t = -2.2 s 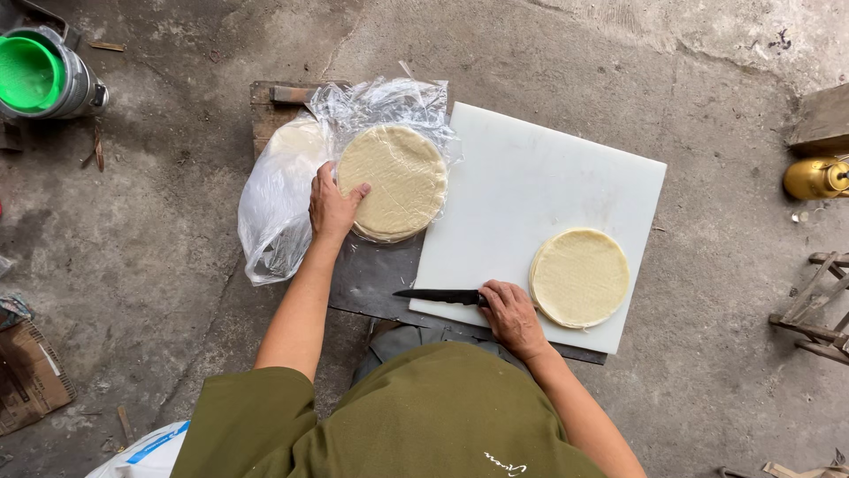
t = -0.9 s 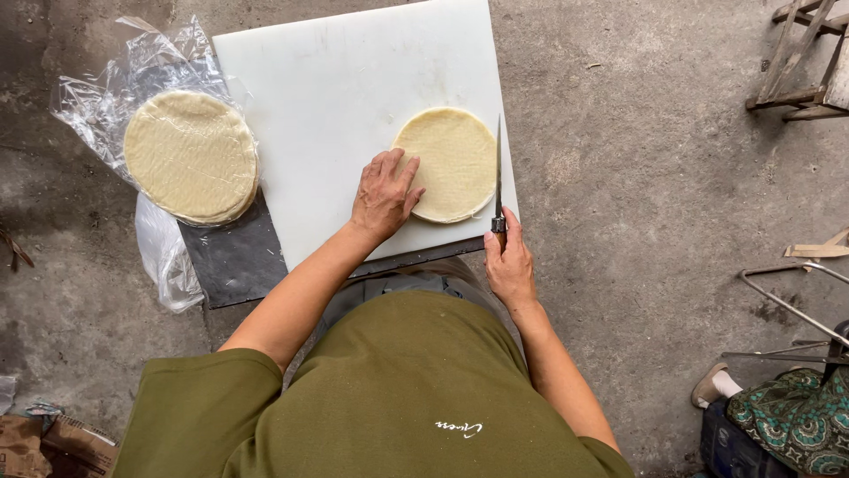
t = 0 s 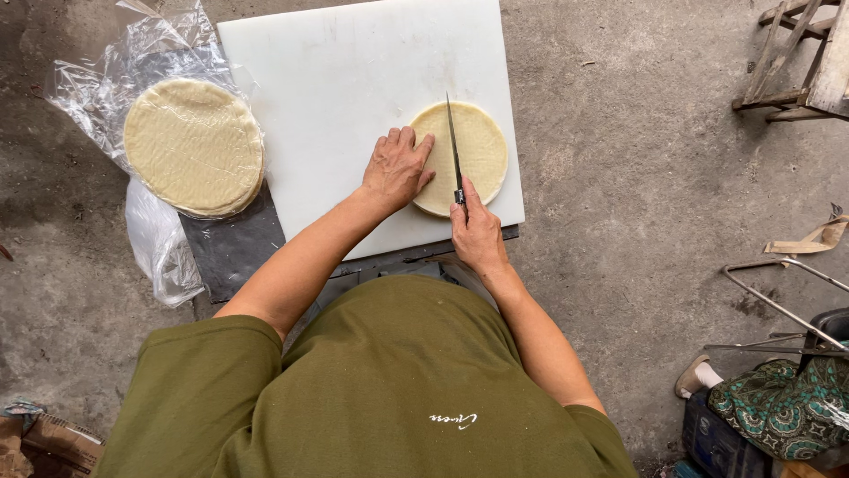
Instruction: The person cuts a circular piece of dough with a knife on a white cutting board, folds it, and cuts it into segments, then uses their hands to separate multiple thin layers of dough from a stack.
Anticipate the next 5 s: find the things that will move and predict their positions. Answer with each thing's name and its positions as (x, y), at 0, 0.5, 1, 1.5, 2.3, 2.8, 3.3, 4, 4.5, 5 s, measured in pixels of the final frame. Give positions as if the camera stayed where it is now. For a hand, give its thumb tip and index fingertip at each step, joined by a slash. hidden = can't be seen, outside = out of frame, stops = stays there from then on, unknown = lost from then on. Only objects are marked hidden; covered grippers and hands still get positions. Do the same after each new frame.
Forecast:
knife with wooden handle: (458, 170) (455, 164) (452, 168) (448, 167) (448, 179) (448, 179) (449, 192) (444, 198) (447, 225) (458, 275)
left hand: (427, 174)/(428, 136) (428, 162)/(454, 126) (433, 175)/(459, 134) (433, 185)/(458, 135) (425, 194)/(457, 130) (423, 192)/(455, 126) (423, 191)/(454, 126) (420, 191)/(451, 125) stops
right hand: (454, 205)/(465, 174) (452, 201)/(466, 172) (447, 202)/(463, 195) (450, 201)/(460, 197) (453, 207)/(464, 206) (457, 219)/(465, 213) (461, 223)/(467, 229) (457, 226)/(459, 238) (456, 258)/(458, 273) (467, 314)/(475, 311)

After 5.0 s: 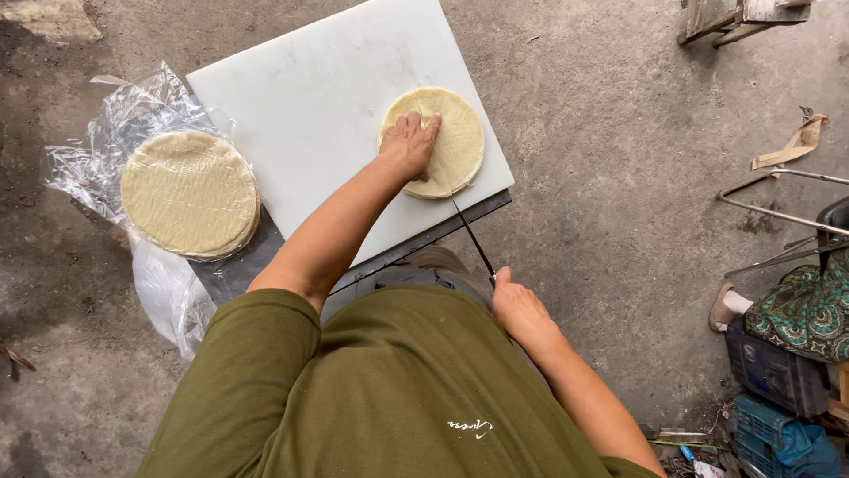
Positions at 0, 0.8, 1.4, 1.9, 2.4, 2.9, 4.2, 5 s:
knife with wooden handle: (483, 256) (473, 161) (475, 164) (483, 155) (464, 166) (456, 151) (473, 199) (356, 184)
smaller stack of thin dough sheets: (431, 143) (431, 143) (436, 146) (438, 145) (438, 146) (437, 148) (414, 128) (363, 118)
left hand: (421, 183)/(436, 115) (401, 125)/(378, 107) (407, 121)/(396, 117) (405, 116)/(391, 103) (405, 119)/(393, 106) (405, 120)/(394, 108) (399, 87)/(400, 77) (357, 109)/(354, 92)
right hand: (502, 291)/(509, 287) (482, 220)/(471, 177) (478, 222)/(467, 180) (478, 214)/(480, 174) (460, 204)/(460, 178) (450, 183)/(449, 158) (483, 247)/(482, 223) (388, 205)/(415, 159)

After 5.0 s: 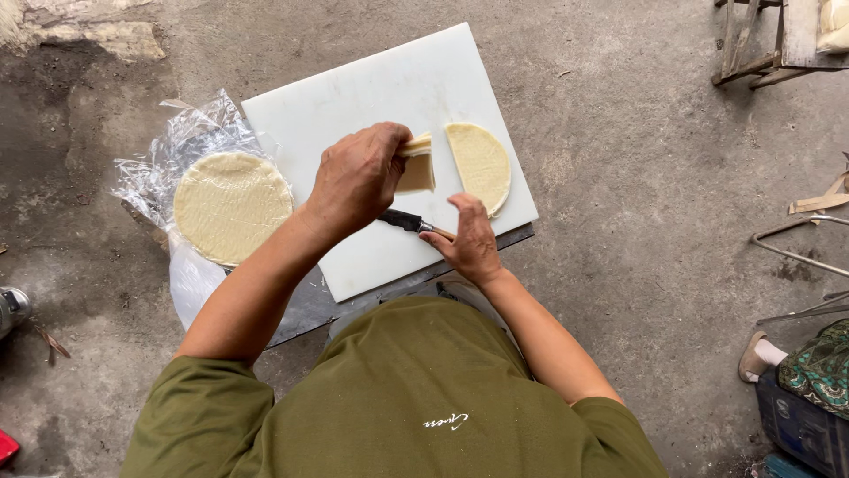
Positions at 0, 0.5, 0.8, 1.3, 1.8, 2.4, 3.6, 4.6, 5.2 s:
knife with wooden handle: (398, 219) (415, 204) (415, 204) (415, 204) (415, 204) (415, 204) (415, 204) (415, 204) (376, 136)
white cutting board: (394, 161) (394, 161) (394, 161) (394, 161) (394, 161) (394, 161) (467, 139) (420, 151) (408, 149)
smaller stack of thin dough sheets: (411, 162) (438, 191) (489, 192) (494, 170) (491, 170) (400, 226) stops
left hand: (403, 152)/(403, 138) (405, 176)/(396, 168) (458, 228)/(461, 232) (499, 218)/(504, 221) (495, 220)/(500, 225) (415, 260)/(405, 264) (348, 161)/(330, 134) (322, 130)/(311, 106) (348, 205)/(334, 187)
right hand: (419, 237)/(448, 195) (480, 202)/(478, 190) (502, 159)/(500, 155) (474, 141)/(479, 132) (471, 141)/(476, 129) (502, 129)/(510, 116) (533, 242)/(531, 247) (490, 236)/(498, 242) (515, 212)/(533, 190)

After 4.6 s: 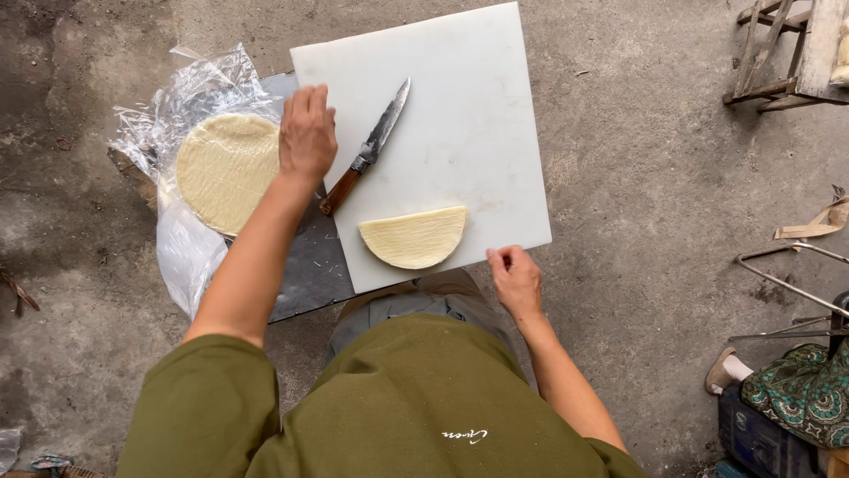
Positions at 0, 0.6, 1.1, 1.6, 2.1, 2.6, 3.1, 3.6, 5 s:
knife with wooden handle: (370, 147) (362, 140) (487, 184) (450, 232) (466, 236) (445, 244) (442, 244) (442, 244) (447, 249)
left hand: (330, 113)/(321, 86) (349, 198)/(336, 177) (461, 246)/(460, 236) (424, 250)/(418, 242) (422, 252)/(418, 238) (422, 249)/(414, 225) (424, 250)/(415, 226) (426, 248)/(416, 228) (420, 252)/(435, 212)
right hand: (491, 250)/(497, 256) (518, 227)/(540, 207) (466, 248)/(447, 230) (468, 277)/(475, 245) (479, 279)/(485, 245) (474, 285)/(463, 254) (473, 288)/(460, 256) (476, 291)/(462, 254) (473, 280)/(476, 250)

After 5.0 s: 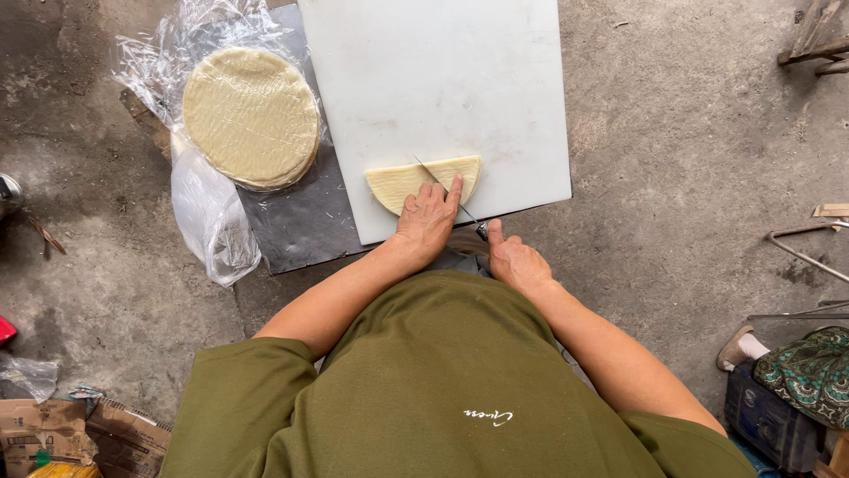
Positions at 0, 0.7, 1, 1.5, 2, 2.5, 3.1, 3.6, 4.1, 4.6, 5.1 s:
knife with wooden handle: (468, 214) (464, 210) (463, 211) (462, 206) (504, 245) (548, 189) (511, 134) (511, 131) (509, 129) (448, 179) (421, 212)
left hand: (439, 217)/(457, 174) (438, 218)/(457, 174) (437, 216)/(458, 173) (437, 213)/(458, 170) (435, 205)/(456, 166) (399, 175)/(390, 152) (398, 172)/(383, 151) (400, 171)/(390, 156) (385, 182)/(375, 176) (388, 207)/(375, 174) (396, 208)/(394, 174)
right hand: (495, 247)/(499, 216) (495, 243)/(502, 237) (494, 240)/(499, 233) (491, 225)/(499, 236) (537, 269)/(543, 278) (522, 233)/(535, 239) (477, 167)/(500, 181) (466, 167)/(496, 177) (467, 165)/(498, 174) (452, 224)/(468, 194) (432, 256)/(442, 220)

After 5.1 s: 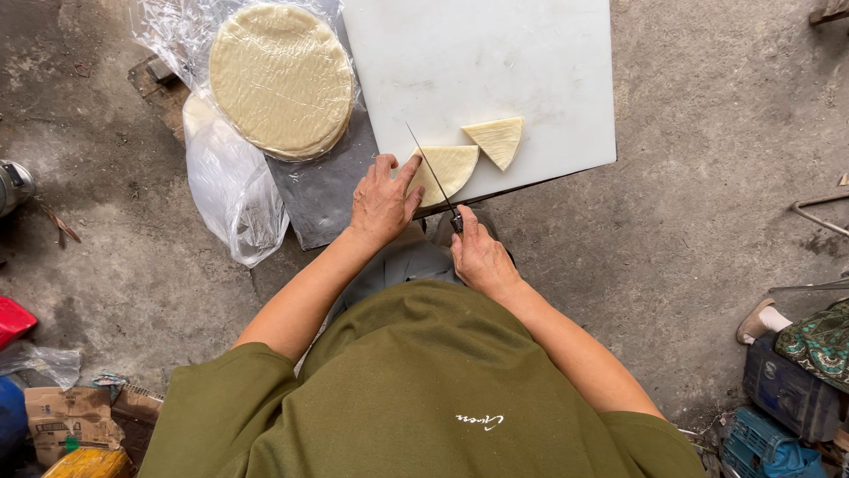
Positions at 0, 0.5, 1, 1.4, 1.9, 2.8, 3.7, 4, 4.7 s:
knife with wooden handle: (444, 195) (444, 197) (441, 194) (443, 196) (443, 197) (482, 260) (566, 90) (557, 70) (551, 75)
smaller stack of thin dough sheets: (438, 174) (438, 174) (438, 174) (438, 174) (438, 174) (438, 174) (438, 174) (443, 175) (419, 194)
left hand: (419, 192)/(418, 156) (417, 186)/(411, 149) (421, 205)/(447, 156) (420, 201)/(452, 155) (422, 200)/(452, 157) (417, 202)/(446, 154) (425, 194)/(397, 169) (421, 194)/(401, 181) (415, 186)/(405, 184)
right hand: (455, 240)/(466, 204) (452, 242)/(470, 205) (455, 237)/(470, 226) (463, 228)/(467, 231) (463, 223)/(469, 229) (500, 266)/(507, 283) (561, 135)/(584, 123) (557, 111)/(586, 86) (432, 167)/(433, 156)

